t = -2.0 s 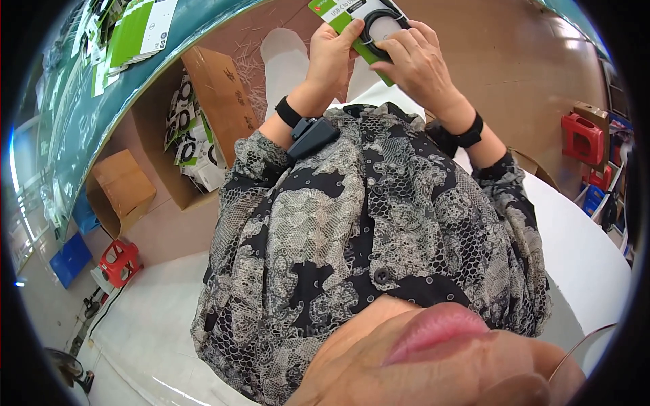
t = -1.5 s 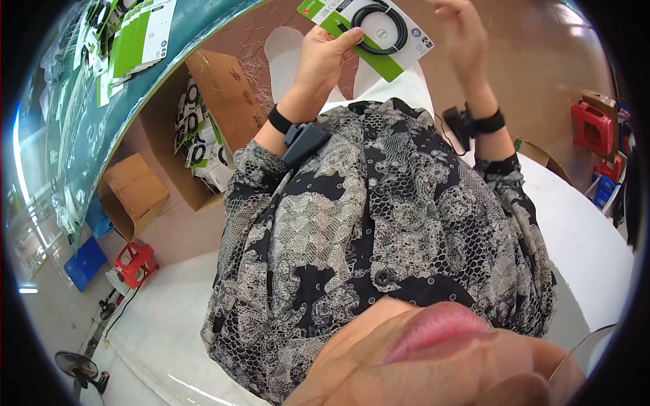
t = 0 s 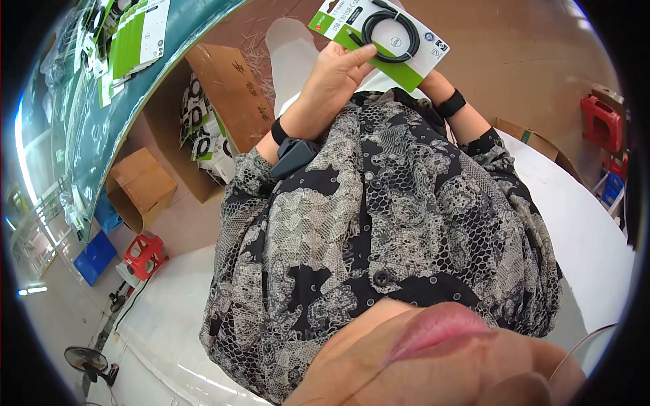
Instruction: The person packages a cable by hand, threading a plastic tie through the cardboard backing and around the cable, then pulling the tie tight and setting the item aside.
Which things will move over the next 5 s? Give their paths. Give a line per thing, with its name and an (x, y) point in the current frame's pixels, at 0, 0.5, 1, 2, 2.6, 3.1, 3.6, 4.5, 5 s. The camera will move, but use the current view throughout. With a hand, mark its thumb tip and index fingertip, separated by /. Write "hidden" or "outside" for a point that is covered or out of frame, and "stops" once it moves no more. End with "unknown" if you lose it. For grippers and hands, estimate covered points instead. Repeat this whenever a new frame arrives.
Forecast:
green and white backing card with coiled black cable: (380, 37) (365, 35) (366, 43) (353, 25) outside outside (342, 5) outside outside
left hand: (367, 41)/(368, 29) (340, 36)/(347, 31) (347, 50)/(356, 49) (354, 41)/(353, 30) (352, 28)/(349, 11) (343, 21)/(337, 5) (344, 23)/(344, 12) outside outside
right hand: (375, 52)/(372, 27) (418, 33)/(419, 15) (376, 82)/(370, 67) (373, 35)/(373, 30) (366, 15)/(363, 2) outside outside outside outside

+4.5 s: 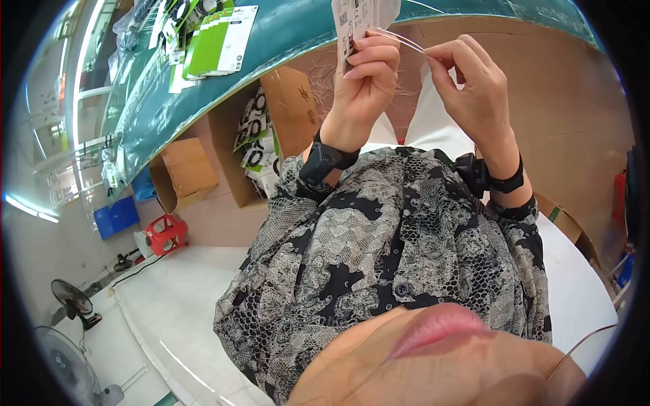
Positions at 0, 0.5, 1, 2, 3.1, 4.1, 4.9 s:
green and white backing card with coiled black cable: (357, 20) (357, 19) (402, 30) (404, 30) (460, 102) (463, 126) (464, 117)
white plastic zip tie: (406, 43) (398, 46) (408, 56) (425, 75) (417, 56) hidden hidden
left hand: (346, 31)/(364, 31) (350, 37)/(364, 34) (376, 40)/(400, 33) (392, 44)/(400, 33) (418, 92)/(428, 73) (415, 98)/(434, 77) (410, 87)/(428, 71)
right hand: (435, 57)/(434, 53) (431, 61)/(428, 55) (423, 48)/(422, 37) (429, 71)/(421, 51) (442, 102)/(444, 75) unknown

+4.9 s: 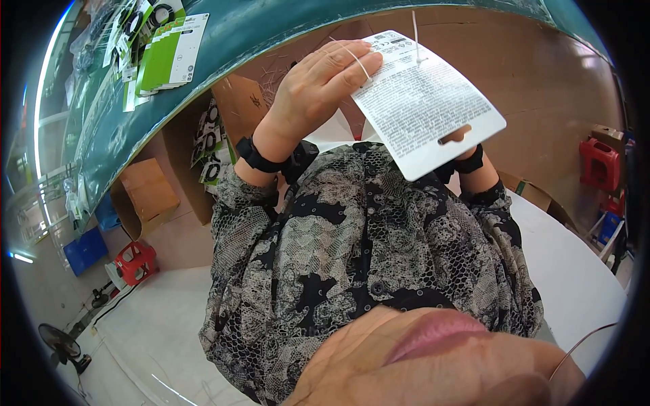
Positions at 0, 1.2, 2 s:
green and white backing card with coiled black cable: (421, 101) (352, 30) (352, 28)
left hand: (365, 79)/(383, 60) (352, 46)/(345, 38) unknown
right hand: (424, 112)/(413, 64) (384, 48)/(381, 42) (385, 48)/(383, 41)

